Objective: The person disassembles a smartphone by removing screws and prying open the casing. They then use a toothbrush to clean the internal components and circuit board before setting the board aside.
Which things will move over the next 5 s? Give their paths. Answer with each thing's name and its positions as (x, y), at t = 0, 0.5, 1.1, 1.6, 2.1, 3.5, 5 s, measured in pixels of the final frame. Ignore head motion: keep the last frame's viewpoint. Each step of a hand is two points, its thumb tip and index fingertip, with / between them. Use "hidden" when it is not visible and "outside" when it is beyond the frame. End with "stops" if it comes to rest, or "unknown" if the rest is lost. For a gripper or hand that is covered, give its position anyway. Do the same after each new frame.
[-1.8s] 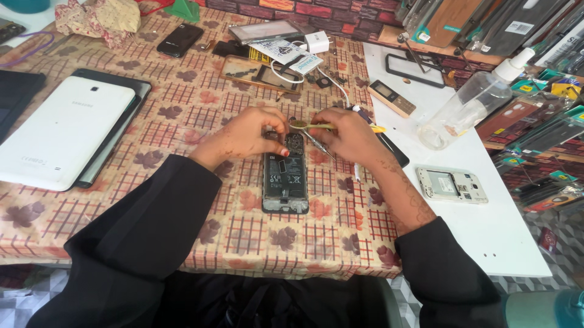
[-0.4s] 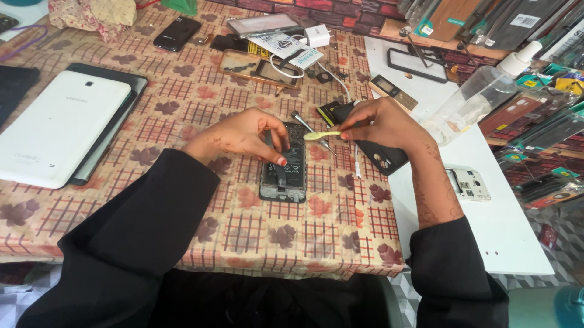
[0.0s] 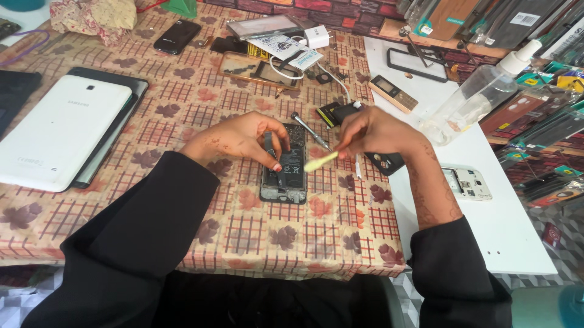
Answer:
yellow toothbrush: (341, 151) (341, 154) (326, 169) (302, 172) (315, 171) (326, 178) (344, 164)
right hand: (344, 155)/(339, 149) (343, 157)/(338, 152) (328, 179)/(321, 170) (303, 179)/(298, 171) (313, 179)/(311, 173) (326, 186)/(323, 181) (344, 172)/(336, 165)

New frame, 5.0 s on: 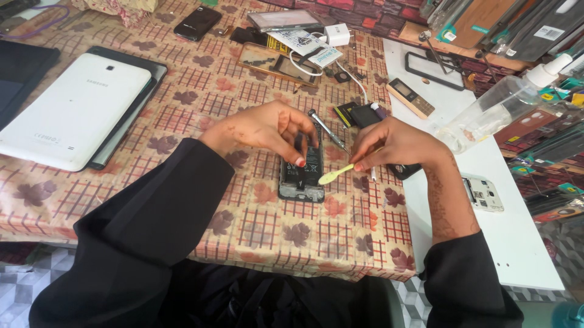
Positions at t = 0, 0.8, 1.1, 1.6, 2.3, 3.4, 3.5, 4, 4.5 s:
yellow toothbrush: (359, 163) (347, 166) (353, 165) (328, 163) (345, 136) (398, 133) stops
silver precision screwdriver: (327, 128) (327, 128) (327, 128) (327, 128) (327, 128) (327, 128) (332, 120) (358, 104) (354, 103)
left hand: (295, 166)/(311, 152) (278, 196)/(279, 199) (293, 172)/(304, 169) (282, 197)/(285, 205) (288, 184)/(294, 192) (293, 140)/(288, 134) (292, 140)/(287, 134) (291, 143)/(288, 125) (291, 152)/(287, 136)
right hand: (358, 171)/(350, 164) (342, 176)/(334, 167) (353, 174)/(345, 166) (324, 171)/(318, 165) (329, 146)/(328, 139) (332, 135)/(334, 115) (334, 131)/(340, 107) (338, 112)/(336, 104) (339, 111)/(372, 76)

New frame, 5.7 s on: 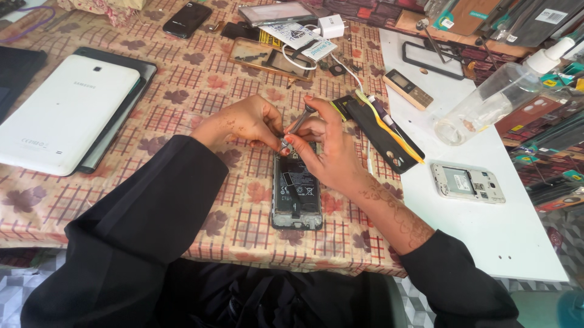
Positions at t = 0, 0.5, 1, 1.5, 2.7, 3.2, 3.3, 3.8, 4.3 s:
silver precision screwdriver: (297, 127) (282, 128) (289, 121) (293, 121) (293, 123) (290, 124) (288, 126) (283, 130) (284, 129)
left hand: (280, 151)/(277, 141) (277, 149)/(278, 139) (278, 150)/(278, 138) (277, 149)/(279, 139) (275, 143)/(284, 137) (266, 158)/(275, 152) stops
right hand: (293, 140)/(310, 99) (278, 144)/(285, 107) (282, 142)/(299, 98) (288, 139)/(306, 92) (287, 140)/(306, 95) (286, 140)/(304, 94) (287, 145)/(301, 99) (286, 144)/(293, 104) (282, 148)/(291, 107)

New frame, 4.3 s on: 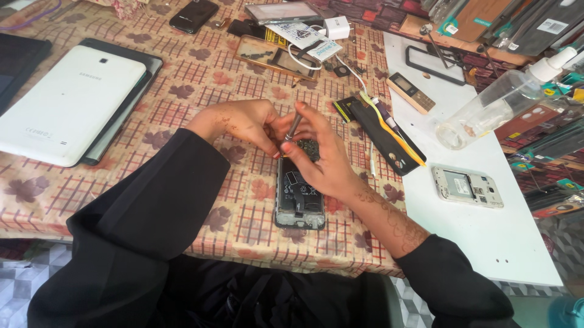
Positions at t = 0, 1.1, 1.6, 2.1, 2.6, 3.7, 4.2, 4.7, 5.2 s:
silver precision screwdriver: (292, 128) (290, 131) (292, 129) (295, 129) (291, 130) (301, 128) (311, 120) stops
left hand: (273, 157)/(279, 150) (270, 156)/(277, 147) (272, 160)/(278, 145) (274, 164)/(271, 145) (271, 156)/(274, 141) (272, 155)/(281, 151) (272, 142)/(279, 132) (261, 122)/(272, 119) (267, 134)/(252, 127)
right hand: (287, 148)/(299, 107) (284, 147)/(295, 106) (284, 146)/(302, 102) (291, 143)/(310, 101) (287, 146)/(302, 110) (297, 140)/(317, 104) (304, 137)/(327, 95) (302, 128)/(329, 104) (304, 127)/(330, 100)

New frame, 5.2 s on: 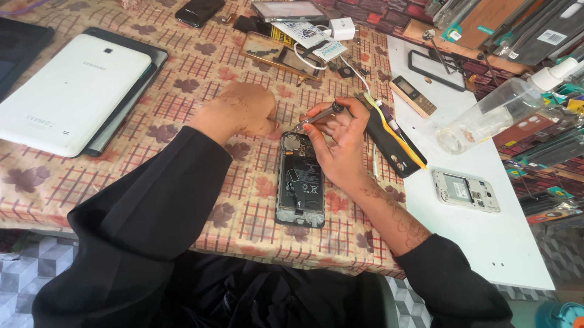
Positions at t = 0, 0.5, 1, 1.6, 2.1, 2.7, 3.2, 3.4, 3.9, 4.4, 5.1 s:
silver precision screwdriver: (318, 117) (318, 116) (304, 115) (308, 97) (295, 103) (299, 102) (299, 103) (300, 102) (295, 104) (298, 105) (302, 103)
left hand: (271, 132)/(257, 125) (252, 122)/(248, 109) (277, 151)/(282, 132) stops
right hand: (310, 127)/(338, 101) (309, 126)/(337, 101) (295, 131)/(319, 91) (295, 113)/(323, 64) (294, 113)/(301, 75) (294, 115)/(312, 76) (292, 117)/(313, 76) (294, 116)/(314, 73) (291, 120)/(309, 75) (295, 118)/(308, 77) (293, 118)/(317, 76)

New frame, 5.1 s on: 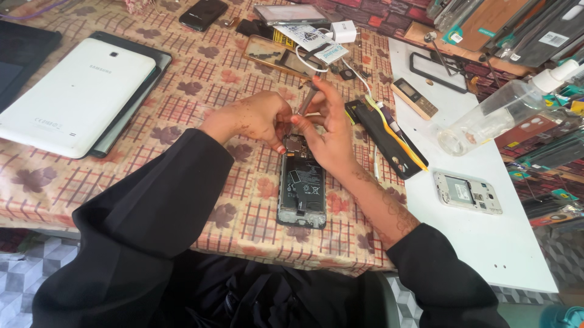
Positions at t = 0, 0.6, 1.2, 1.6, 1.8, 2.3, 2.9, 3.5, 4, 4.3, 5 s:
silver precision screwdriver: (303, 106) (311, 104) (306, 103) (315, 102) stops
left hand: (279, 154)/(280, 132) (280, 157)/(290, 128) (278, 169)/(290, 129) (279, 169)/(291, 131) (280, 169)/(294, 128) (279, 170)/(293, 129) (280, 168)/(292, 129) (280, 169)/(290, 131) (289, 172)/(300, 120) (291, 170)/(301, 122) (291, 170)/(303, 125)
right hand: (295, 120)/(318, 78) (304, 118)/(332, 74) (302, 120)/(324, 78) (304, 122)/(337, 73) (300, 122)/(329, 77) (303, 118)/(330, 76) (304, 121)/(329, 77) (305, 115)/(326, 77) (308, 115)/(324, 77) (302, 119)/(319, 83) (308, 115)/(320, 76)

